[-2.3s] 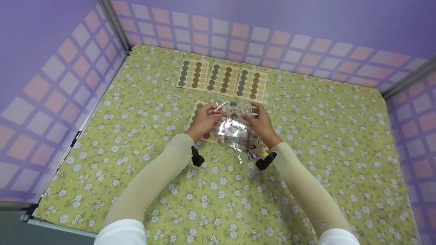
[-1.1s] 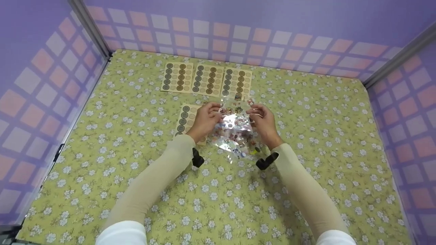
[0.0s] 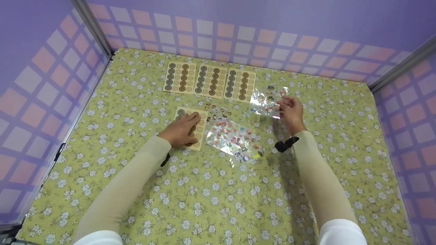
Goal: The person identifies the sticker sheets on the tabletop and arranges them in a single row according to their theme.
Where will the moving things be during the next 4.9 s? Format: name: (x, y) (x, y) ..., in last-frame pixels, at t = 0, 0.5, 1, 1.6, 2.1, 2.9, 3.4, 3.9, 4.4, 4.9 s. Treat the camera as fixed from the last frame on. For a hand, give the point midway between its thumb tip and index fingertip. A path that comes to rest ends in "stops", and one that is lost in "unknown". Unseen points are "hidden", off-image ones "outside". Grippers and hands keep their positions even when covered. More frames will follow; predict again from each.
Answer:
clear sticker sheet with cartoon figures: (269, 101) (272, 93) (270, 93) (270, 110) (274, 130) (275, 130) (278, 128) stops
clear sticker sheet with multicolored stickers: (244, 144) (244, 144) (244, 144) (244, 144) (244, 144) (244, 146) (240, 140) (236, 132) (238, 130) (247, 126)
tan sheet of round stickers: (189, 129) (181, 123) stops
left hand: (198, 125) (189, 121) (189, 123) (189, 124) (192, 122) (245, 147) (241, 134) (228, 118) (224, 114) (230, 111)
right hand: (279, 98) (282, 91) (282, 89) (280, 104) (286, 124) (288, 126) (257, 122) (245, 120) (249, 120) (259, 124)

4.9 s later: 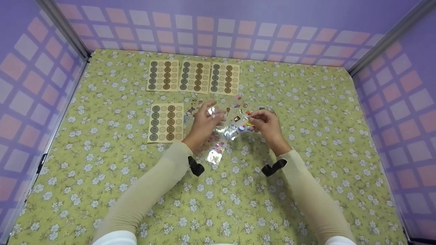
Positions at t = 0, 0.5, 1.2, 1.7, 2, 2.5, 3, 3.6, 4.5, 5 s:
left hand: (217, 105) (218, 107) (221, 111) (216, 110) (219, 115) (221, 112) (221, 112) (217, 113) (170, 121) (168, 121)
right hand: (247, 115) (248, 116) (252, 109) (257, 113) (254, 122) (254, 125) unknown

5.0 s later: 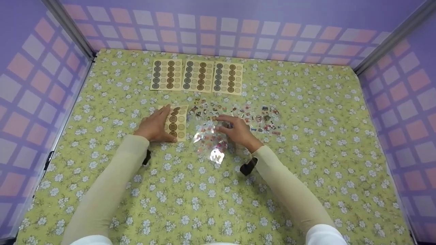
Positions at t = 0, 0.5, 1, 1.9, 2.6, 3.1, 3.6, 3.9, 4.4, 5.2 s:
tan sheet of round stickers: (170, 123) (178, 118) (202, 117) (215, 112) (222, 102) (245, 93) (261, 86) (264, 83) (258, 80) (257, 82)
left hand: (171, 120) (180, 116) (203, 114) (200, 105) (207, 97) (208, 111) (205, 122) (204, 123) unknown
right hand: (213, 121) (205, 118) (209, 112) (224, 110) (231, 112) (253, 102) (270, 94) (270, 89) (266, 84) (251, 94)

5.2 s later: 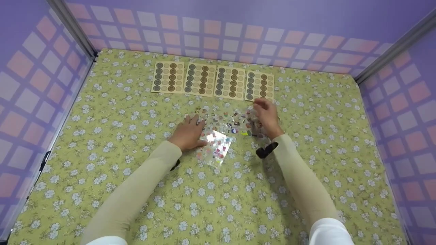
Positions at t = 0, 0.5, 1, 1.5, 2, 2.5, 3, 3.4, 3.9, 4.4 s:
clear sticker sheet with pink stickers: (213, 148) (209, 144) (202, 146) (206, 148) (212, 133) (216, 124) (217, 128) (218, 135) (222, 116) (223, 123)
clear sticker sheet with brown stickers: (210, 120) (212, 128) (208, 132) (205, 140) (197, 146) stops
left hand: (204, 129) (201, 127) (191, 136) (195, 140) (198, 123) (203, 115) (203, 117) (206, 111) stops
right hand: (252, 99) (225, 117) (222, 123) (215, 128) (220, 126) (229, 119) (231, 111) (228, 116) (236, 117) (233, 114)

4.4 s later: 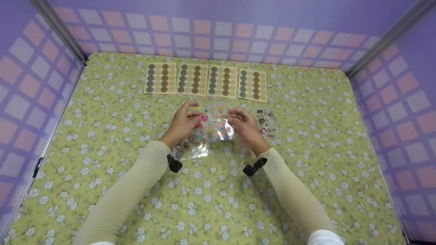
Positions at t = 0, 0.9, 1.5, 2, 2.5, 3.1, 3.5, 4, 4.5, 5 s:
clear sticker sheet with pink stickers: (217, 121) (200, 114) stops
clear sticker sheet with brown stickers: (191, 145) (191, 145) (191, 145) (192, 145) (195, 142) (196, 141) (200, 142) (202, 139) (203, 126) (202, 126)
left hand: (198, 107) (185, 106) (188, 108) (189, 136) (185, 138) (185, 140) (188, 128) (189, 126) (182, 121) (184, 126)
right hand: (226, 112) (236, 113) (235, 118) (230, 119) (213, 128) (201, 135) (206, 131) (214, 123) stops

